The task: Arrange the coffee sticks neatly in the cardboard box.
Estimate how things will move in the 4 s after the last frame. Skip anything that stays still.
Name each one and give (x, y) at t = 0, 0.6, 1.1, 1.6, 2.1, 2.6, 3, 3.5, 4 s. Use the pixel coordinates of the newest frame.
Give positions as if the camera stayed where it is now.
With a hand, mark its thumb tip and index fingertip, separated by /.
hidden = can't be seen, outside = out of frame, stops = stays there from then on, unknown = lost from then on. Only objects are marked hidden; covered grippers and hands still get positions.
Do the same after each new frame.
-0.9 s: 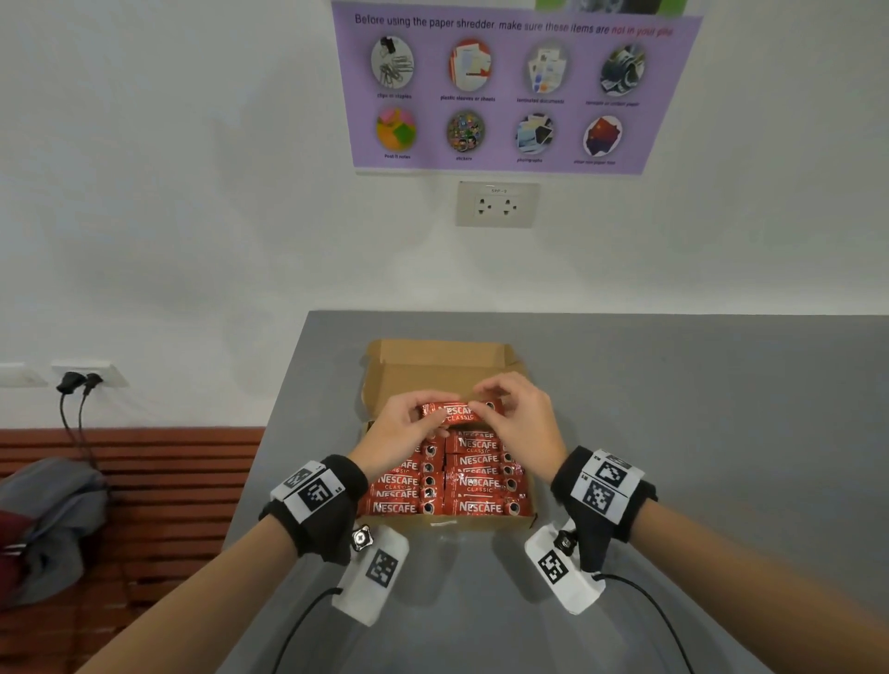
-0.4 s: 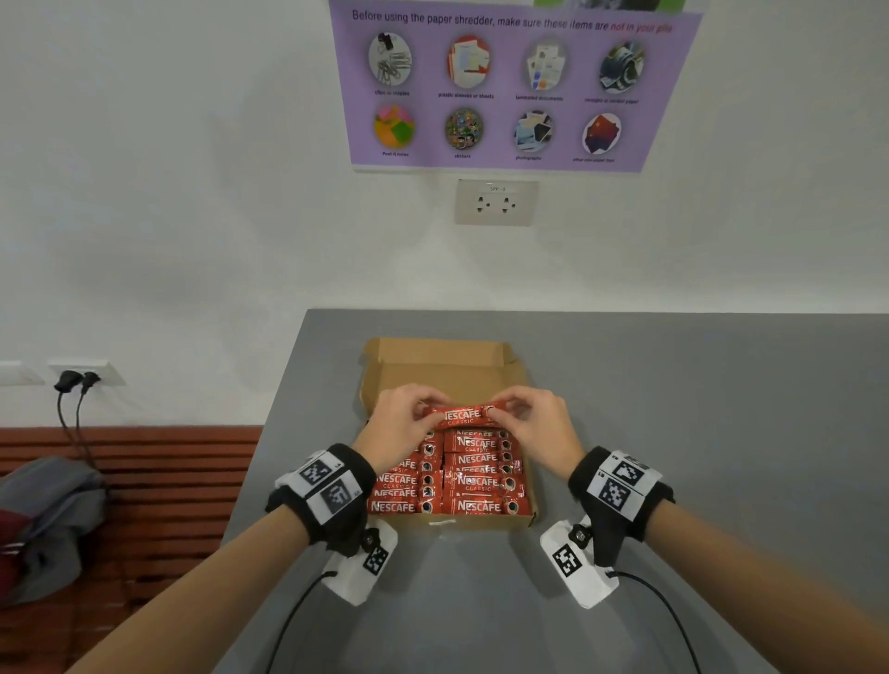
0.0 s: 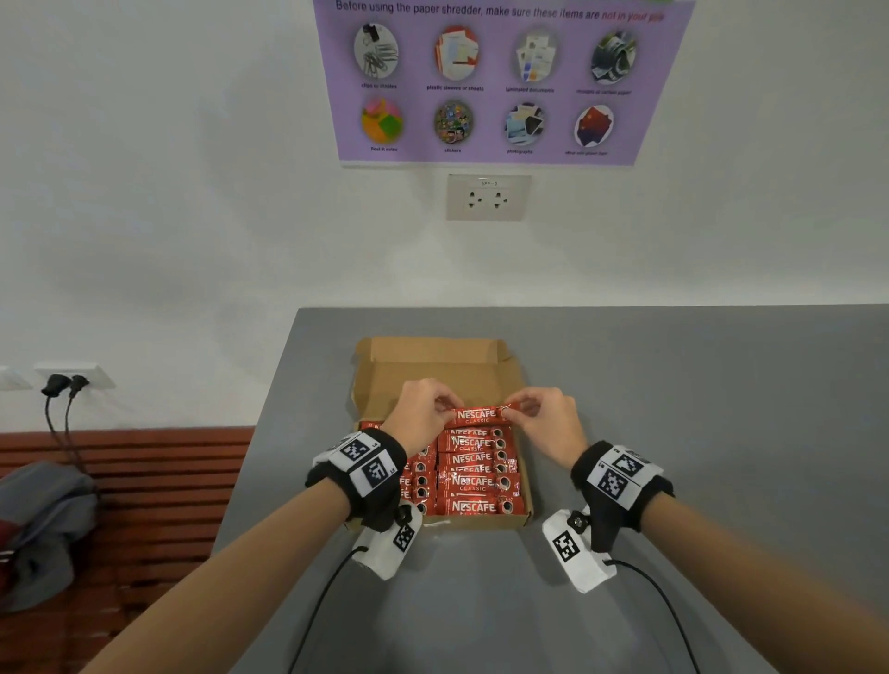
red Nescafe coffee stick: (478, 416) (472, 428) (472, 431) (472, 433) (472, 432) (472, 433) (471, 420) stops
open cardboard box of coffee sticks: (440, 443) (440, 443) (440, 443) (440, 443) (440, 443) (440, 443) (440, 443) (448, 396) (447, 379)
left hand: (457, 410)/(461, 404) (451, 415)/(460, 411) (461, 425)/(463, 417) (449, 412)/(455, 406) (448, 414)/(454, 409) (458, 424)/(461, 415) (337, 419)/(337, 422) (367, 403)/(378, 392) (371, 377)/(378, 373)
right hand: (502, 409)/(503, 405) (499, 421)/(497, 417) (497, 424)/(495, 415) (500, 425)/(499, 415) (499, 429)/(501, 419) (495, 430)/(501, 420) (520, 437)/(523, 430) (516, 404)/(506, 413) (508, 381)/(504, 388)

